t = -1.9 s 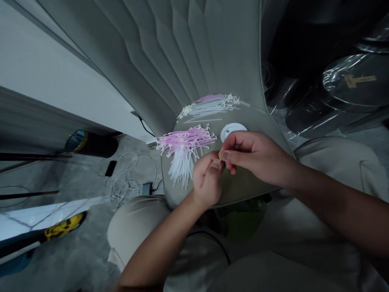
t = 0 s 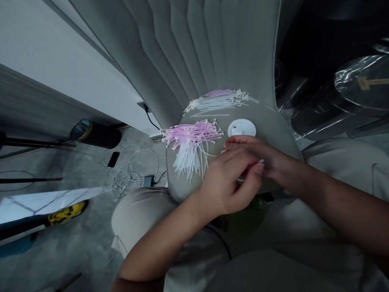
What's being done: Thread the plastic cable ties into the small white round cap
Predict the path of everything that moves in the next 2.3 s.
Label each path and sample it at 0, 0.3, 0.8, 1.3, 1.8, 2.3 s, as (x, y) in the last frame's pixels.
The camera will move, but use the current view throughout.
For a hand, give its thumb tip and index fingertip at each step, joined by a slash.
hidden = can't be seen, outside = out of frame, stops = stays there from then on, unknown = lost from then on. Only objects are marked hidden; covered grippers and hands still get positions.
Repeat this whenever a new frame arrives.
pink plastic cable tie: (260, 161) (261, 159) (258, 160) (254, 153) (250, 151) (258, 155)
left hand: (262, 170)/(262, 176) (263, 167)/(263, 173) (260, 167)/(262, 173) (254, 161)/(257, 164) (252, 158)/(255, 157) (256, 163)/(260, 161)
right hand: (225, 150)/(227, 148) (227, 150)/(229, 148) (227, 147)/(228, 148) (232, 140)/(233, 141) stops

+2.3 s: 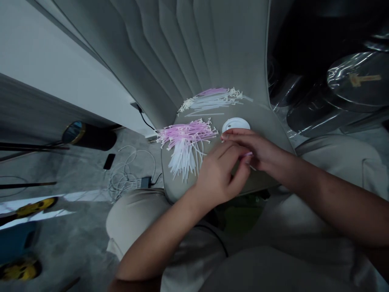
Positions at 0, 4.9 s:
white plastic cable tie: (252, 167) (244, 150)
right hand: (222, 139)/(225, 139) (229, 123)/(233, 128)

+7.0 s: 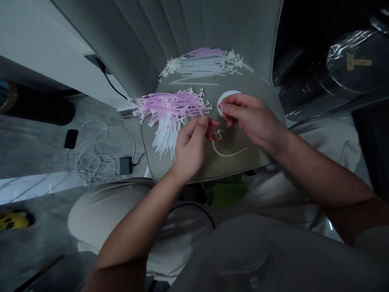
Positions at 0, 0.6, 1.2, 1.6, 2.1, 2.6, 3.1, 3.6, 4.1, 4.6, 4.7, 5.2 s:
pink plastic cable tie: hidden (211, 117) (207, 121) (209, 122) (210, 128) (210, 129) (211, 130) (212, 130) (210, 130) (209, 128) (208, 128) (207, 123)
left hand: (206, 116)/(218, 127) (210, 121)/(214, 119) (207, 124)/(212, 124) (210, 124)/(216, 126) (213, 126)/(213, 121) (213, 127)/(215, 124) (215, 127)/(216, 124) (216, 128)/(216, 123) (213, 128)/(213, 124) (217, 126)/(215, 120) (217, 126)/(214, 124) (210, 124)/(212, 138)
right hand: (220, 106)/(221, 109) (217, 114)/(216, 112) (212, 118)/(212, 117) (216, 112)/(215, 110) (216, 122)/(214, 115) (216, 122)/(215, 123) (215, 121)/(217, 128) (215, 118)/(217, 128) (212, 120)/(215, 129) (216, 116)/(218, 124) stops

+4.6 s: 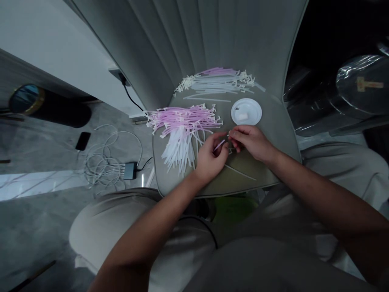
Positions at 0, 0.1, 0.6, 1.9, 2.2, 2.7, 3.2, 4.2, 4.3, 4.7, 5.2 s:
pink plastic cable tie: (220, 144) (219, 145) (218, 139) (228, 146) (230, 141) (223, 141) (226, 141) (227, 141) stops
left hand: (228, 143)/(226, 136) (228, 143)/(226, 140) (221, 141)/(222, 154) (233, 144)/(229, 150) (229, 143)/(231, 142) (222, 141)/(224, 150) (226, 142)/(228, 146) stops

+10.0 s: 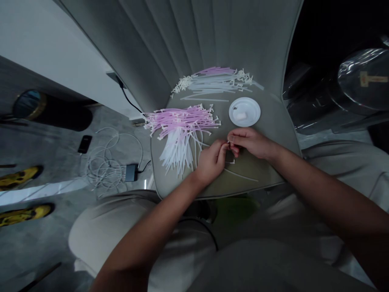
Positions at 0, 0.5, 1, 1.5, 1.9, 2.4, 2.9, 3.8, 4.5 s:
left hand: (227, 146)/(229, 149) (227, 147)/(229, 149) (227, 147)/(229, 150) (227, 148)/(225, 151) (230, 141)/(225, 142) (229, 141)/(229, 134) (234, 149)/(232, 145) (222, 145)/(224, 151) (223, 145)/(225, 150)
right hand: (227, 138)/(231, 146) (226, 140)/(231, 147) (225, 141)/(230, 148) (226, 142)/(229, 149) (229, 134)/(232, 142) (233, 128)/(235, 142) (238, 124)/(243, 140) (226, 134)/(234, 149) (224, 134)/(232, 149)

